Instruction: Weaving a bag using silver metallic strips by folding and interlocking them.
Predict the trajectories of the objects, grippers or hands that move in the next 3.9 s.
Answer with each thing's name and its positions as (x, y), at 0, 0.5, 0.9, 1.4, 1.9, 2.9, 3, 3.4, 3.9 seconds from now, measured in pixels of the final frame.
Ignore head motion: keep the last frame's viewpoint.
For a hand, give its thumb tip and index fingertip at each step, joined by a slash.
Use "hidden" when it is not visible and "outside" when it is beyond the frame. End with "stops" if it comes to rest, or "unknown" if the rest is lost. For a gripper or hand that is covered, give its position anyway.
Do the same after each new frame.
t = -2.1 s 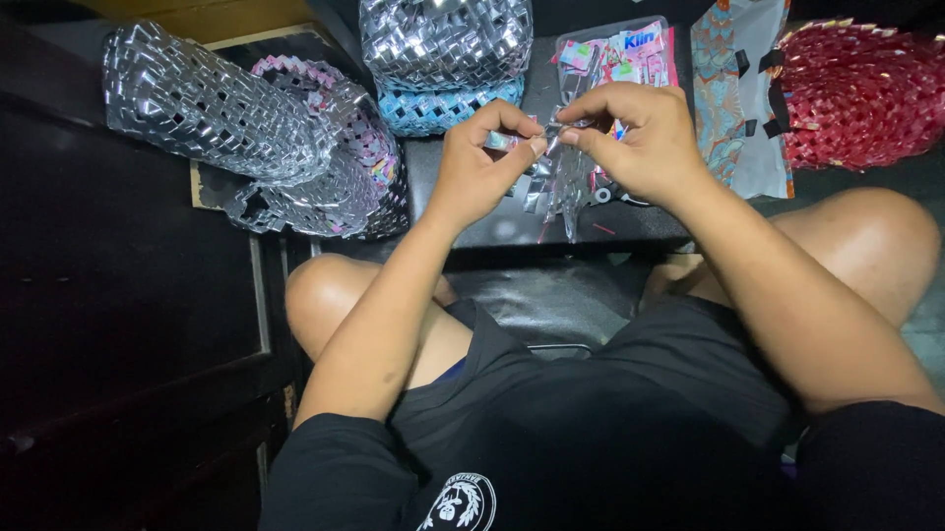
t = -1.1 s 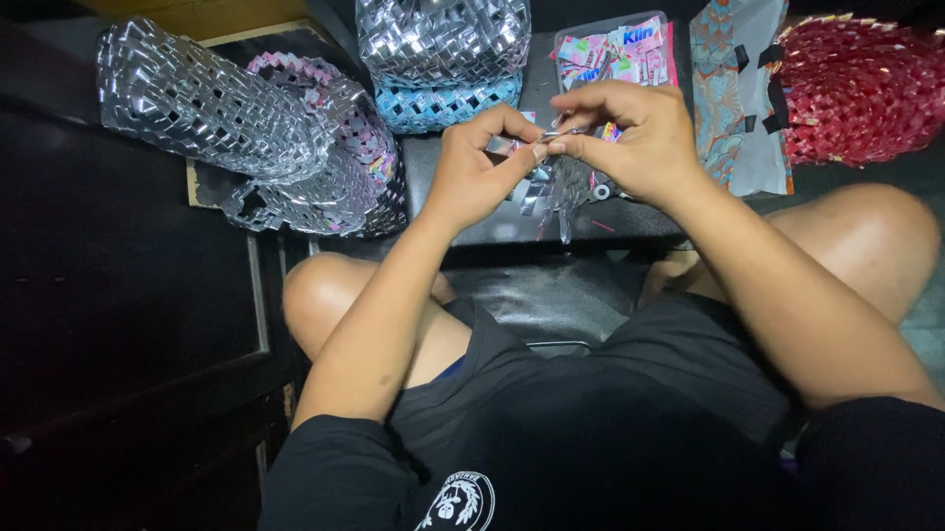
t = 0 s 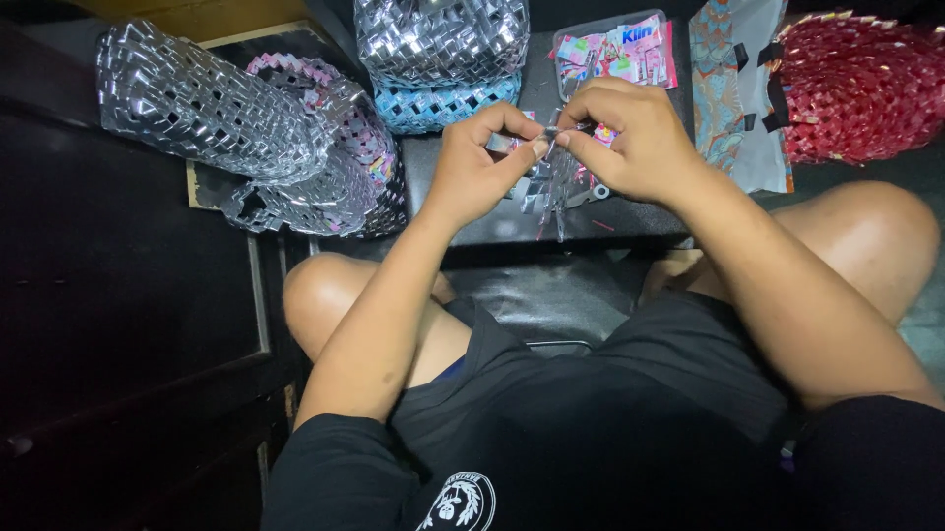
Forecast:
left hand: (540, 144)/(535, 142) (545, 151)/(542, 147) (547, 147)/(538, 143) (550, 145)/(539, 147) (547, 155)/(534, 158) (549, 159)/(534, 164) (549, 162)/(534, 164) (549, 161)/(540, 157) (534, 142)/(533, 145)
right hand: (560, 131)/(566, 133) (556, 140)/(560, 143) (555, 139)/(550, 126) (563, 130)/(564, 132) (554, 142)/(549, 135) (562, 152)/(560, 115) (562, 151)/(560, 120) (553, 151)/(557, 131) (559, 141)/(567, 131)

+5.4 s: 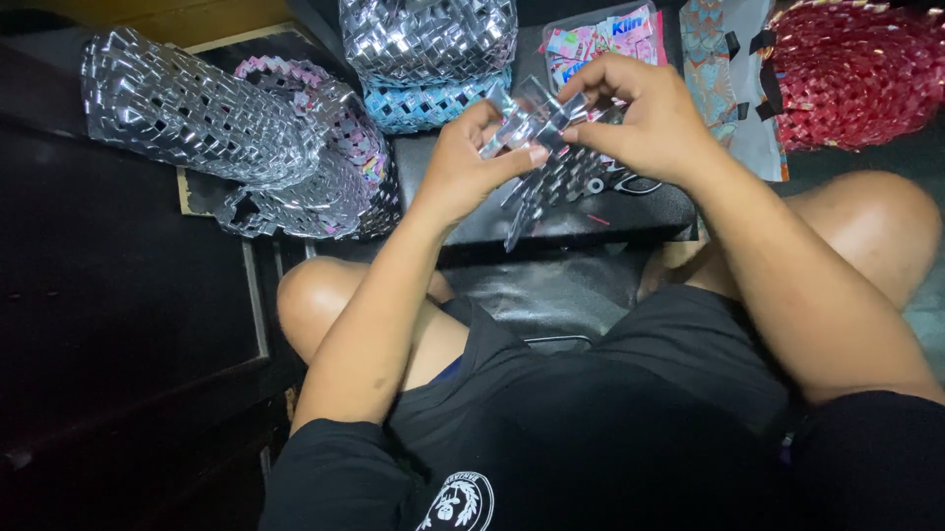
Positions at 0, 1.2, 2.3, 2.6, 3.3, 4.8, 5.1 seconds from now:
flat woven silver panel: (546, 165) (542, 199) (545, 182) (546, 187) (545, 195) (540, 190) (542, 176)
left hand: (544, 156)/(530, 110) (539, 170)/(529, 173) (553, 165)/(528, 160) (552, 157)/(528, 165) (546, 173)/(515, 173) (540, 171)/(495, 180) (531, 153)/(505, 162)
right hand: (567, 135)/(567, 100) (542, 124)/(546, 127) (546, 137)/(553, 137) (546, 134)/(565, 143) (554, 123)/(575, 131) (554, 110)/(548, 81) (557, 145)/(551, 89)

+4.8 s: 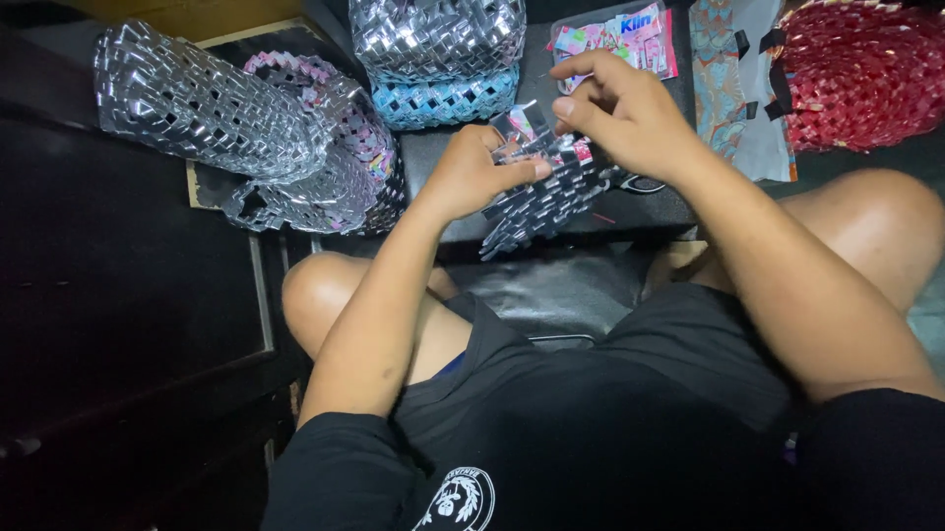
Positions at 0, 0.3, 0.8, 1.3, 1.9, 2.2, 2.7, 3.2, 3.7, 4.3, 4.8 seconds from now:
flat woven silver panel: (546, 186) (549, 172) (552, 187) (497, 134) (380, 125) (386, 143) (406, 122) (410, 119) (442, 126) (545, 162) (524, 163)
folded silver strip: hidden hidden hidden hidden hidden hidden hidden hidden outside (581, 89) (542, 113)
left hand: (547, 168)/(501, 177) (538, 149)/(512, 158) (544, 151)/(520, 159) (486, 108)/(462, 117) (372, 98)/(355, 120) (368, 98)/(360, 91) (363, 79)/(329, 91) (376, 72)/(376, 62) (417, 86)/(417, 73) (545, 127)/(514, 132) (526, 146)/(519, 125)
right hand: (561, 106)/(556, 77) (564, 142)/(558, 85) (559, 154)/(555, 102) (589, 69)/(590, 45) (570, 92)/(563, 73) (481, 25)/(459, 9) (457, 3)/(459, 16) (467, 24)/(471, 32) outside (602, 84)/(588, 75) (552, 117)/(542, 112)

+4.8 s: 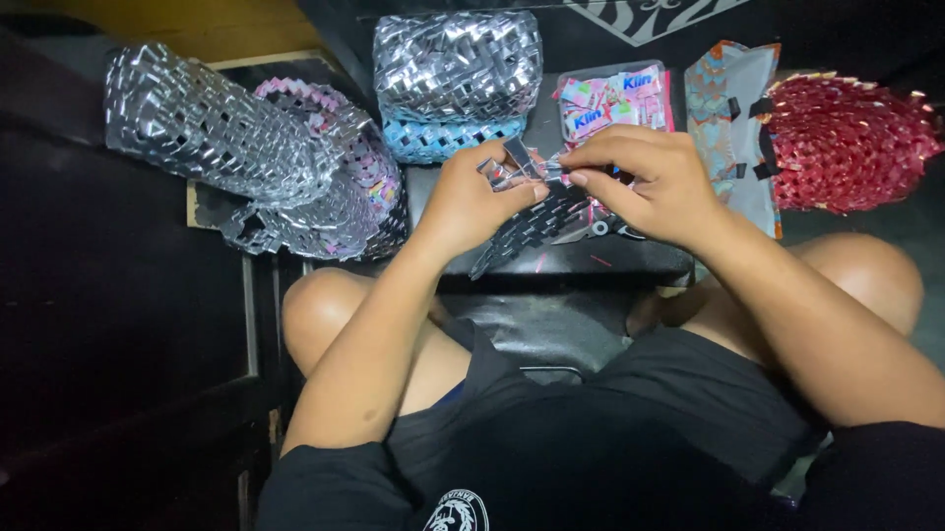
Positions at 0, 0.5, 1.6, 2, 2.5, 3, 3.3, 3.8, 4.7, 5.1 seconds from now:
flat woven silver panel: (536, 209) (525, 215) (531, 214) (539, 233) (542, 237) (544, 239) (542, 239) (542, 241) (542, 196) (548, 217)
folded silver strip: (560, 167) (541, 176) (550, 167) (560, 166) (558, 176) (560, 175) (558, 179) (560, 187) (571, 164) (565, 149)
left hand: (536, 191)/(530, 171) (523, 198)/(521, 176) (527, 196)/(529, 173) (544, 199)/(517, 199) (549, 200)/(531, 193) (542, 197)/(537, 195) (539, 197)/(545, 194) (538, 197)/(539, 178) (535, 186)/(536, 176) (538, 172)/(528, 154)
right hand: (569, 171)/(560, 165) (552, 177)/(542, 176) (574, 170)/(562, 179) (590, 161)/(574, 162) (588, 168)/(566, 171) (596, 165)/(568, 167) (596, 169)/(569, 172) (581, 179)/(565, 188) (586, 151)/(589, 144) (583, 162)/(574, 153)

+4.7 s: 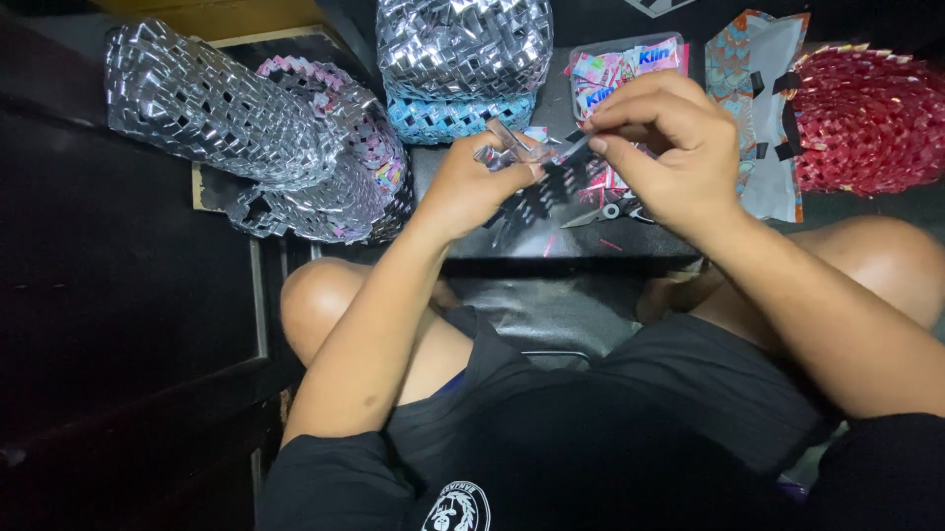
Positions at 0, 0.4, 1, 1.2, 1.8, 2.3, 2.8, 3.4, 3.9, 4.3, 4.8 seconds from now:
flat woven silver panel: (543, 180) (550, 201) (546, 206) (543, 198) (548, 205) (554, 220) (551, 222) (553, 230) (555, 231) (556, 238) (555, 243)
folded silver strip: (573, 146) (568, 130) (561, 132) (562, 136) (567, 151) (567, 160) (559, 164) (560, 150) (574, 161) (554, 144) (555, 139)
left hand: (537, 169)/(539, 159) (540, 155)/(530, 136) (536, 145)/(525, 131) (539, 150)/(532, 132) (546, 164)/(539, 141) (555, 179)/(549, 161) (551, 186)/(549, 158) (562, 177)/(545, 146) (571, 181)/(549, 160) (556, 163)/(541, 146) (545, 151)/(530, 137)
right hand: (589, 132)/(592, 125) (587, 144)/(577, 135) (576, 164)/(570, 152) (580, 146)/(577, 144) (589, 144)/(581, 146) (584, 155)/(578, 152) (580, 157)/(572, 154) (586, 147)/(568, 140) (603, 151)/(576, 149) (584, 159)/(561, 141) (564, 152)/(557, 154)

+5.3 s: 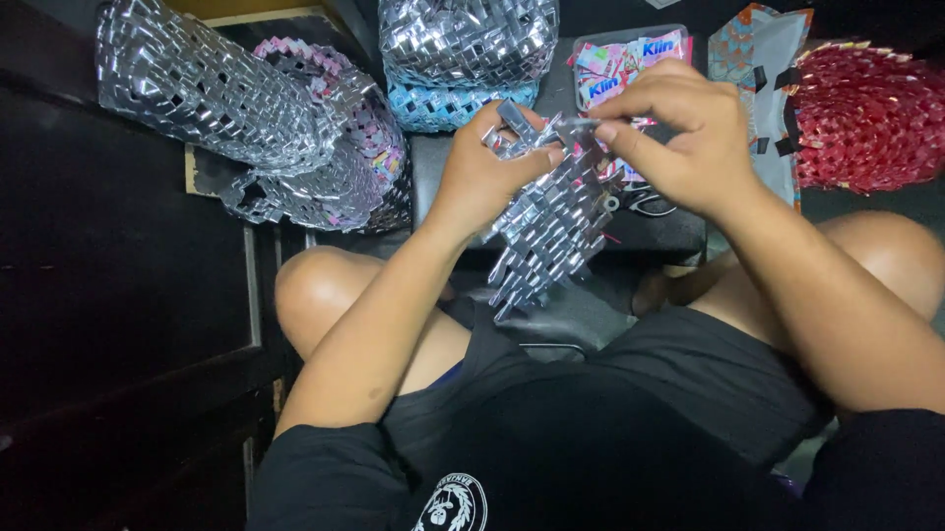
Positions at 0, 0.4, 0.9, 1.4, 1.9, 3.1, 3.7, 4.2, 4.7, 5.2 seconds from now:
flat woven silver panel: (549, 214) (554, 201) (560, 201) (557, 200) (558, 200) (562, 197) (561, 200) (557, 204) (551, 202) (560, 200)
left hand: (557, 152)/(538, 132) (571, 157)/(546, 136) (573, 158)/(547, 137) (571, 157)/(546, 138) (573, 157)/(545, 137) (570, 159)/(553, 135) (573, 165)/(558, 139) (569, 183)/(565, 139) (574, 163)/(561, 138) (566, 148)/(555, 131)
right hand: (596, 124)/(596, 115) (588, 132)/(574, 121) (597, 125)/(583, 122) (604, 123)/(586, 119) (612, 123)/(584, 121) (613, 124)/(588, 119) (605, 142)/(582, 131) (626, 149)/(582, 146) (635, 157)/(603, 145) (576, 156)/(582, 145)

